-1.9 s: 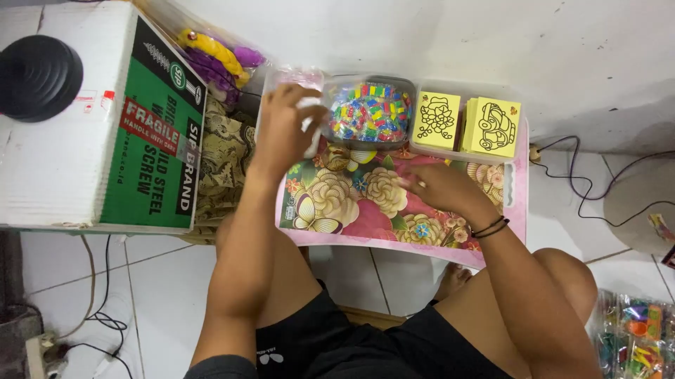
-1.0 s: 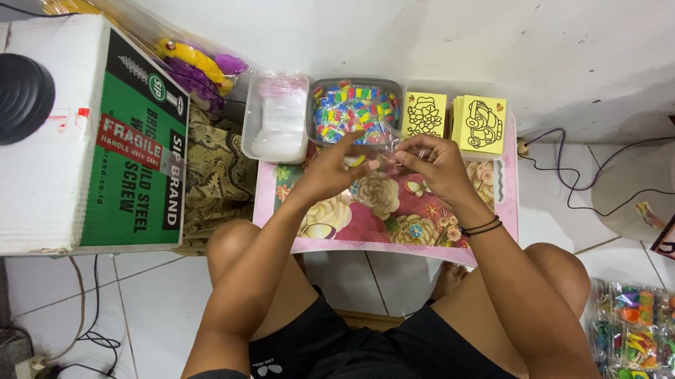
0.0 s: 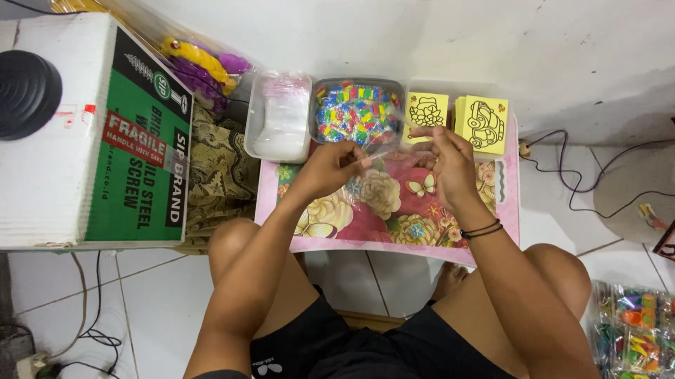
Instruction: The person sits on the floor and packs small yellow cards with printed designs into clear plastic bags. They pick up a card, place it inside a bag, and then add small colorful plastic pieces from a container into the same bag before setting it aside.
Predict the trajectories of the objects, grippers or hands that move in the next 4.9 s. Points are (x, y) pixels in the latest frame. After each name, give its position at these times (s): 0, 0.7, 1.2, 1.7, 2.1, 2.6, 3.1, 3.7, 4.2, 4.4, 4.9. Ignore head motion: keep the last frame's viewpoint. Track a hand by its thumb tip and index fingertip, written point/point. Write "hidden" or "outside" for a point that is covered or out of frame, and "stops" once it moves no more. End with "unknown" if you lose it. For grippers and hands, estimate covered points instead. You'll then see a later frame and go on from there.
clear plastic bag: (392, 160) (389, 155) (366, 156) (367, 154) (368, 153) (368, 156) (370, 155) (377, 145) (376, 152) (375, 162) (374, 163)
yellow card with flower design: (427, 114) (427, 114) (427, 114) (427, 114) (427, 114) (426, 114) (429, 105) (431, 117) (444, 135) (436, 143) (432, 146)
left hand: (366, 165)/(363, 167) (365, 162)/(365, 171) (339, 152)/(336, 151) (340, 154)/(339, 153) (342, 154)/(340, 153) (341, 156)/(341, 155) (343, 154)/(341, 155) (352, 157)/(349, 154) (356, 154)/(354, 156) stops
right hand: (440, 128)/(419, 129) (405, 166)/(403, 169) (439, 130)/(438, 132) (431, 139)/(436, 125) (422, 145)/(427, 131) (423, 143)/(430, 127) (445, 123)/(452, 115) (460, 111)/(460, 102) (474, 125)/(470, 115) (458, 127)/(456, 115) (454, 130)/(451, 118)

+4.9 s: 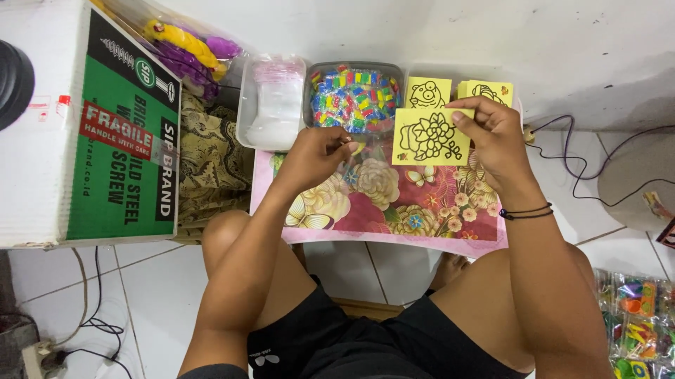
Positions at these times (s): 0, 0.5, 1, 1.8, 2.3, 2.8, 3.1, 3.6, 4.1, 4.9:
clear plastic bag: (371, 154) (371, 154) (392, 154) (387, 141) (389, 140) (378, 145) (390, 132) (375, 120) (327, 92) (329, 94)
yellow card with flower design: (431, 137) (422, 143) (409, 147) (384, 142) (385, 143) (372, 154) (382, 136) (364, 123) (315, 98) (316, 99)
left hand: (352, 148)/(352, 150) (354, 149)/(352, 152) (363, 154)/(366, 152) (362, 140)/(369, 124) (368, 152)/(374, 124) (359, 144)/(364, 116) (347, 125)/(351, 107) (338, 132)/(341, 113) (291, 106)/(292, 92) (294, 108)/(292, 88)
right hand: (455, 118)/(452, 105) (441, 124)/(438, 113) (432, 121)/(435, 105) (411, 141)/(411, 116) (424, 130)/(422, 116) (413, 148)/(406, 137) (422, 131)/(422, 121) (421, 118)/(420, 119) (401, 146)/(400, 131) (362, 144)/(373, 131)

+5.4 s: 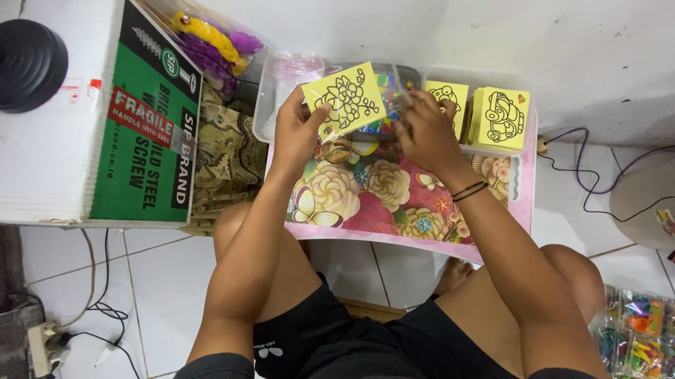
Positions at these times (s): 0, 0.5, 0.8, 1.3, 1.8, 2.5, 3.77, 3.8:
clear plastic bag: (359, 98) (367, 103) (366, 101) (364, 101) (380, 113) (400, 132) (419, 154) (419, 154)
yellow card with flower design: (345, 101) (352, 106) (351, 104) (350, 105) (365, 115) (385, 132) (403, 152) (403, 153)
small packet of colorful pieces: (399, 101) (438, 93) (413, 98) (408, 101) (440, 108) (412, 127) (403, 134) (403, 135)
left hand: (325, 107)/(325, 87) (331, 112)/(333, 91) (330, 110)/(332, 90) (329, 110)/(331, 90) (345, 118)/(348, 98) (367, 133)/(370, 110) (381, 141)/(389, 131) (381, 141)/(390, 131)
right hand: (395, 124)/(400, 121) (445, 102)/(450, 98) (433, 104)/(435, 98) (430, 97)/(432, 87) (461, 109)/(475, 95) (435, 129)/(453, 104) (417, 144)/(419, 139) (416, 145)/(419, 140)

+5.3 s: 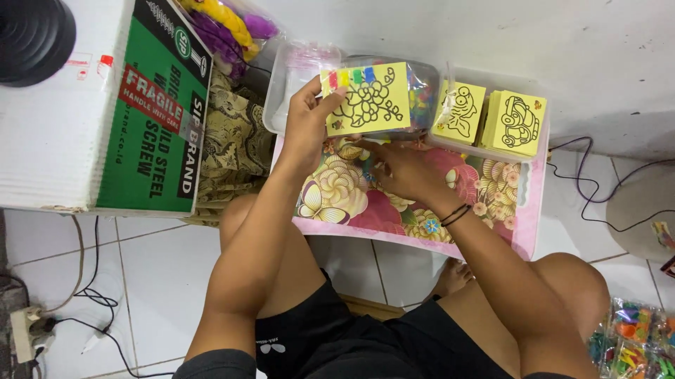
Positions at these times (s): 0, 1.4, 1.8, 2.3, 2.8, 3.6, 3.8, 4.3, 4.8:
clear plastic bag: (382, 99) (387, 105) (388, 106) (389, 107) (384, 103) (398, 112) (411, 128) (423, 134) (419, 133)
yellow card with flower design: (366, 99) (372, 104) (372, 105) (373, 106) (367, 102) (380, 112) (395, 126) (409, 132) (406, 131)
small packet of colorful pieces: (351, 78) (361, 82) (362, 83) (362, 85) (356, 79) (370, 88) (386, 102) (400, 111) (397, 111)
left hand: (339, 91)/(341, 77) (348, 94)/(352, 78) (348, 96)/(352, 79) (350, 97)/(355, 81) (344, 92)/(348, 76) (355, 101)/(357, 85) (370, 113)/(375, 100) (396, 136)/(390, 111) (401, 139)/(389, 110)
right hand: (376, 170)/(362, 144) (372, 161)/(361, 152) (369, 164)/(360, 154) (366, 164)/(361, 155) (375, 142)/(385, 156) (490, 118)/(489, 118) (489, 129)/(487, 125) (459, 140)/(462, 132) (462, 133)/(454, 135)

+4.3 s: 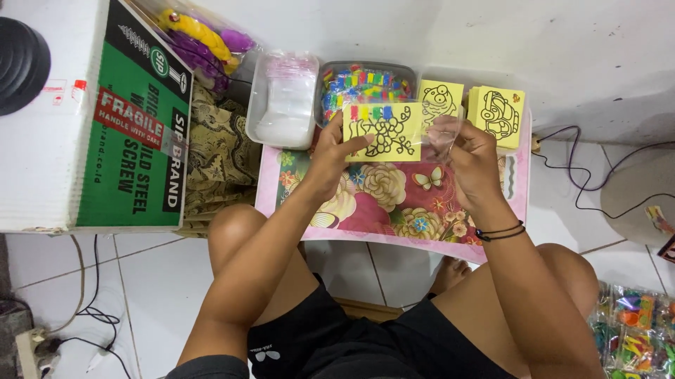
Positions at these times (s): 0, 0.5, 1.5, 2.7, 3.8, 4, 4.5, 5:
clear plastic bag: (395, 133) (392, 132) (392, 130) (403, 160) (393, 147) (392, 141) (404, 155) (386, 150)
yellow card with flower design: (382, 132) (379, 131) (379, 130) (403, 164) (393, 149) (392, 142) (404, 156) (386, 152)
small packet of colorful pieces: (371, 113) (368, 113) (370, 113) (402, 181) (394, 161) (397, 164) (405, 172) (384, 170)
left hand: (369, 137)/(363, 113) (375, 140)/(362, 112) (375, 139)/(363, 109) (380, 154)/(381, 116) (368, 128)/(373, 122) (367, 126)/(370, 124) (379, 145)/(370, 108) (361, 128)/(352, 119)
right hand: (431, 136)/(432, 128) (432, 128)/(425, 131) (487, 133)/(415, 134) (428, 142)/(441, 108) (422, 138)/(421, 128) (421, 139)/(420, 130) (436, 129)/(431, 127) (417, 157)/(415, 129)

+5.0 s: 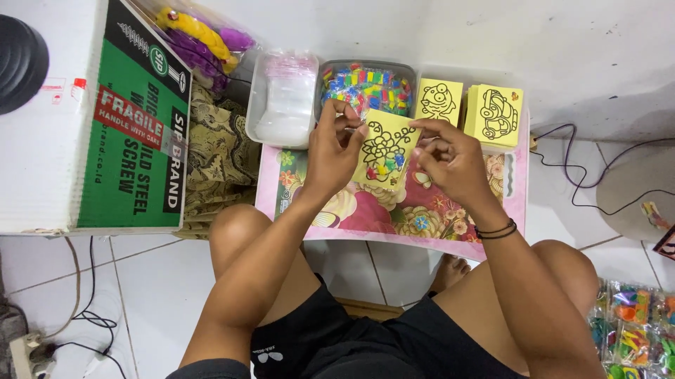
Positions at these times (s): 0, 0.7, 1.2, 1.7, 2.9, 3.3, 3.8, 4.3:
clear plastic bag: (387, 147) (409, 136) (402, 137) (411, 126) (434, 119) (420, 125) (417, 123) (587, 99)
yellow card with flower design: (387, 149) (409, 138) (402, 138) (411, 127) (434, 121) (421, 126) (417, 124) (592, 99)
small packet of colorful pieces: (385, 167) (408, 157) (402, 156) (415, 143) (435, 140) (423, 144) (423, 141) (596, 117)
left hand: (362, 125)/(352, 116) (375, 131)/(356, 97) (377, 140)/(372, 134) (379, 139)/(385, 134) (401, 142)/(382, 85) (387, 136)/(380, 88) (387, 132)/(379, 92) (378, 138)/(386, 104)
right hand: (418, 154)/(416, 125) (438, 131)/(442, 108) (422, 139)/(420, 126) (432, 128)/(434, 110) (453, 126)/(465, 107) (446, 129)/(450, 113) (449, 130)/(448, 107) (632, 107)/(652, 80)

